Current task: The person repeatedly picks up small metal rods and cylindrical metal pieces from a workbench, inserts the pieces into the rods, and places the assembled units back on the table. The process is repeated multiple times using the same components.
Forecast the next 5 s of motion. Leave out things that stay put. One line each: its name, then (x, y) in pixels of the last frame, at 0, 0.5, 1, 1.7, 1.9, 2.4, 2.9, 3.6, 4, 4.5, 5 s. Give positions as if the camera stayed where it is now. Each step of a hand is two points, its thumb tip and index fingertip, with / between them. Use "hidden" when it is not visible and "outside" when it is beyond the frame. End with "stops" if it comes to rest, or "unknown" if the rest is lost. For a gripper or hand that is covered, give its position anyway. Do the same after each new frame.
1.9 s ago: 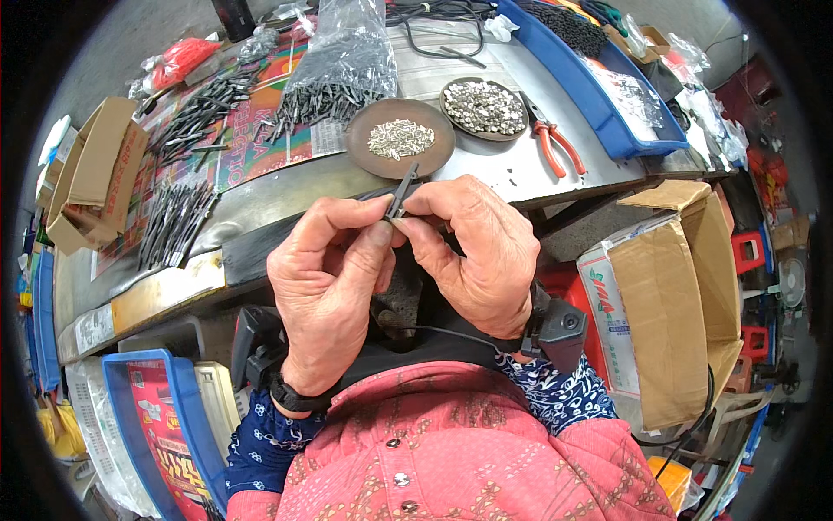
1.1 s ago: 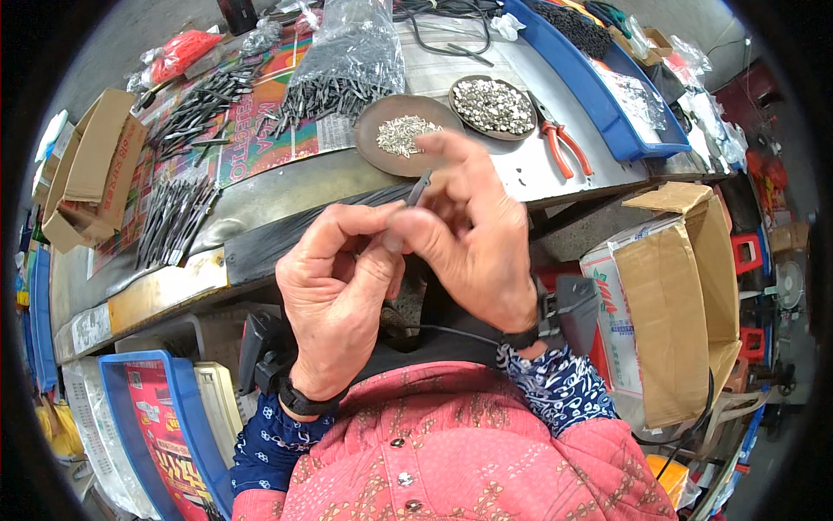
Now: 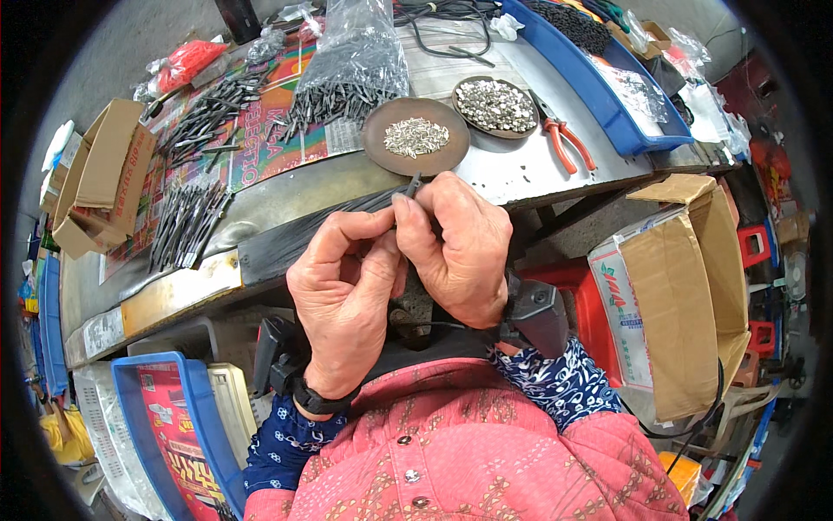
black rod assembly: (406, 199) (398, 204) (399, 223) (432, 184) (415, 202) (431, 179) (399, 214) (385, 226) (246, 213) (214, 212) hidden
left hand: (393, 236)/(396, 220) (390, 236)/(393, 218) (385, 245)/(387, 226) (411, 212)/(418, 202) (394, 220)/(403, 207) (408, 200)/(415, 192) (386, 233)/(388, 218) (377, 259)/(372, 240) (239, 229)/(237, 217) (203, 214)/(203, 208) (240, 203)/(237, 197)
right hand: (391, 207)/(416, 212) (387, 215)/(414, 215) (397, 217)/(420, 219) (436, 161)/(443, 188) (444, 163)/(444, 184) (438, 154)/(441, 183) (394, 229)/(415, 220) (375, 229)/(393, 240) (402, 211)/(417, 209) (424, 175)/(429, 150) (425, 179)/(423, 153)

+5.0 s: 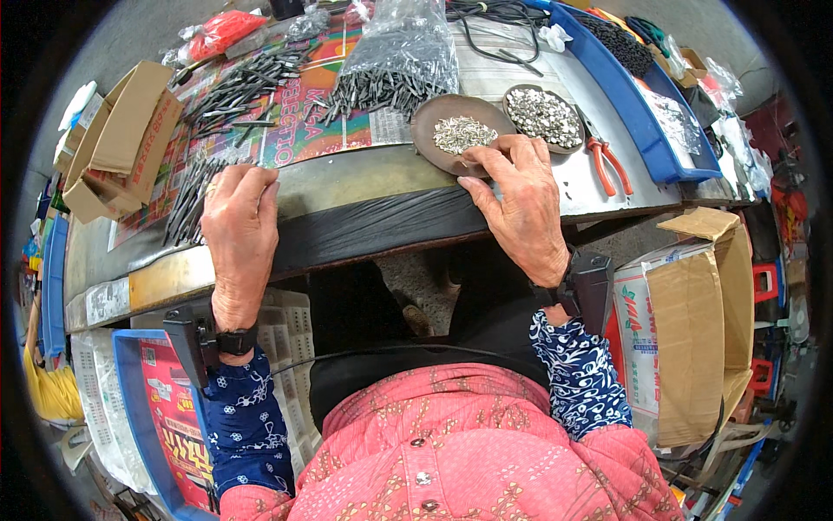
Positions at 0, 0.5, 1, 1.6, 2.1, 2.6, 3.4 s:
long black rod: (254, 124) (254, 124) (259, 126) (274, 99) (406, 216) (433, 245) (432, 244)
tiny silver pin: hidden hidden (460, 177) (469, 183) (465, 212) (452, 226) (445, 228)
left hand: (272, 182)/(269, 177) (265, 145)/(263, 141) (248, 125)/(250, 118) (270, 106)/(270, 101) (397, 219)/(405, 207) (422, 248)/(432, 234) (425, 255)/(431, 236)
right hand: (470, 182)/(472, 156) (469, 180)/(469, 166) (469, 182)/(471, 175) (478, 190)/(483, 181) (472, 220)/(479, 209) (468, 226)/(469, 212) (456, 232)/(462, 225)

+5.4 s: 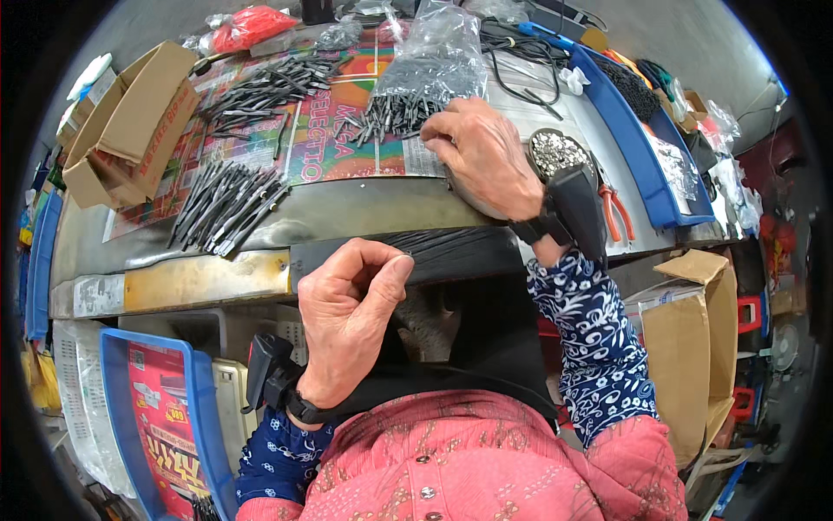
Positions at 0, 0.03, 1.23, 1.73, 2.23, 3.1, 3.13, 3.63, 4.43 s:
long black rod: hidden hidden hidden (453, 286) (455, 287) (466, 287) (469, 286) (460, 244) (466, 230)
short black lever piece: hidden hidden (429, 239) (461, 277) (469, 276) (474, 278) (476, 276) (469, 234) (476, 218)
red-handled pliers: (609, 199) (609, 199) (609, 199) (609, 199) (609, 199) (609, 199) (609, 199) (606, 193) (625, 193)
left hand: (408, 263)/(404, 268) (405, 261)/(401, 266) (403, 257)/(405, 262) (445, 284)/(447, 288) (451, 293)/(453, 294) (464, 291)/(459, 298) (465, 289)/(461, 296) (457, 252)/(461, 247) (464, 237)/(464, 229)
right hand: (436, 143)/(434, 139) (432, 136)/(431, 132) (445, 239)/(440, 227) (468, 255)/(464, 250) (473, 248)/(470, 252) (474, 256)/(475, 254) (476, 255)/(476, 250) (601, 204)/(617, 196) (620, 219)/(642, 197)

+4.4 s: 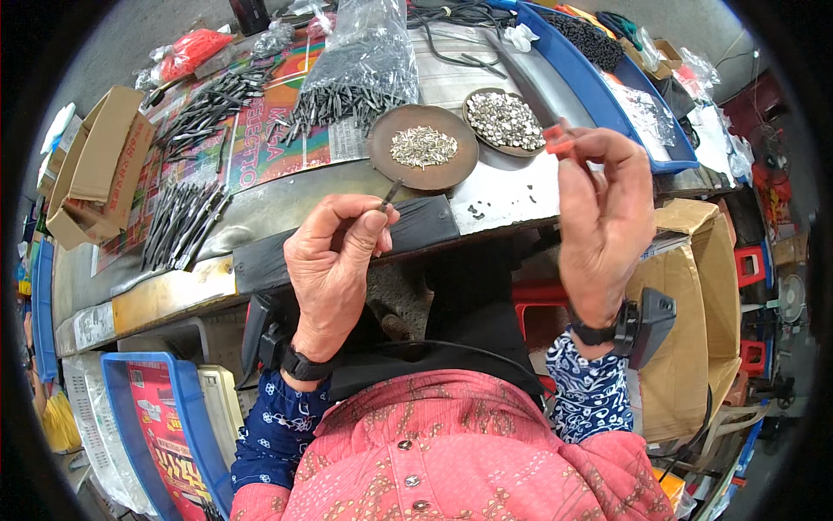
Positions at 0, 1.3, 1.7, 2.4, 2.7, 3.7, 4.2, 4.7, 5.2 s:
long black rod: (383, 207) (383, 204) (382, 204) (389, 215) (388, 221) (402, 250) (399, 254) (400, 258) (393, 247)
short black lever piece: (392, 193) (390, 190) (390, 191) (399, 203) (400, 202) (413, 225) (412, 229) (415, 239) (396, 240)
red-handled pliers: (557, 135) (577, 140) (573, 146) stops
small silver metal insert: hidden hidden hidden hidden (508, 152) (409, 254) (404, 254) (407, 259) hidden
left hand: (381, 214)/(382, 206) (380, 210)/(383, 206) (379, 211)/(382, 207) (382, 219)/(386, 216) (387, 232)/(380, 210) (396, 262)/(400, 240) (394, 266)/(401, 248) (387, 260)/(393, 250) (379, 258)/(385, 247)
right hand: (557, 166)/(582, 138) (567, 148)/(579, 155) (567, 154)/(583, 154) (512, 161)/(521, 143) (514, 157)/(519, 148) (418, 257)/(420, 242) (409, 258)/(416, 242) (405, 257)/(446, 221) (413, 250)/(426, 235)

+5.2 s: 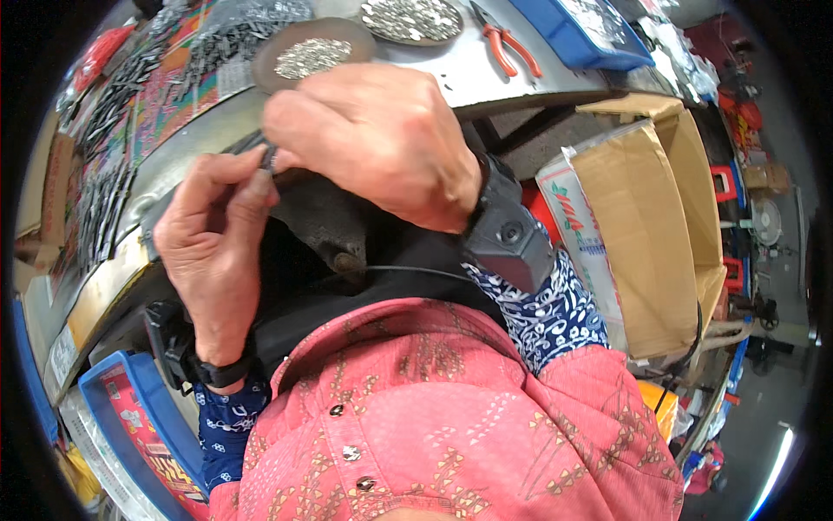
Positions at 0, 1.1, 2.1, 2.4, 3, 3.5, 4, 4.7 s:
long black rod: (268, 160) (266, 171) (262, 158) (263, 168) (259, 174) (246, 179) (242, 179) (234, 174)
short black lever piece: (271, 151) (273, 144) (266, 136) (268, 140) (262, 146) (251, 154) (246, 155) (236, 155)
small silver metal insert: hidden hidden hidden hidden (265, 170) (252, 178) (244, 180) hidden
left hand: (263, 179)/(267, 165) (262, 187)/(263, 169) (256, 184)/(256, 172) (258, 185)/(258, 173) (255, 188)/(253, 172) (242, 199)/(243, 180) (235, 202)/(235, 182) (229, 203)/(225, 189)
right hand: (290, 158)/(291, 131) (276, 166)/(283, 161) (263, 171)/(280, 161) (268, 165)/(284, 153) (254, 178)/(276, 125) (238, 145)/(284, 67) (230, 165)/(256, 89) (220, 195)/(254, 177)

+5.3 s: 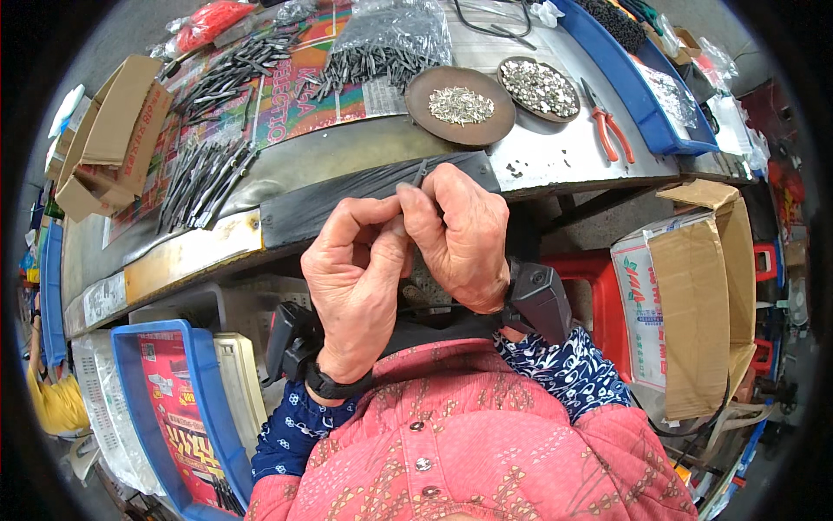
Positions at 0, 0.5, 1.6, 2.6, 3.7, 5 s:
long black rod: (413, 189) (332, 214) (435, 169) (394, 207) (225, 172) hidden
short black lever piece: (420, 175) (346, 202) (447, 161) (402, 196) hidden hidden
left hand: (402, 223)/(403, 208) (320, 228)/(326, 214) (413, 179)/(416, 170) (373, 224)/(369, 208) (207, 172)/(208, 163) (276, 152)/(273, 145)
right hand: (394, 196)/(423, 204) (447, 160)/(467, 173) (452, 167)/(464, 172) (390, 216)/(413, 212) (458, 151)/(469, 120) (468, 155)/(474, 133)

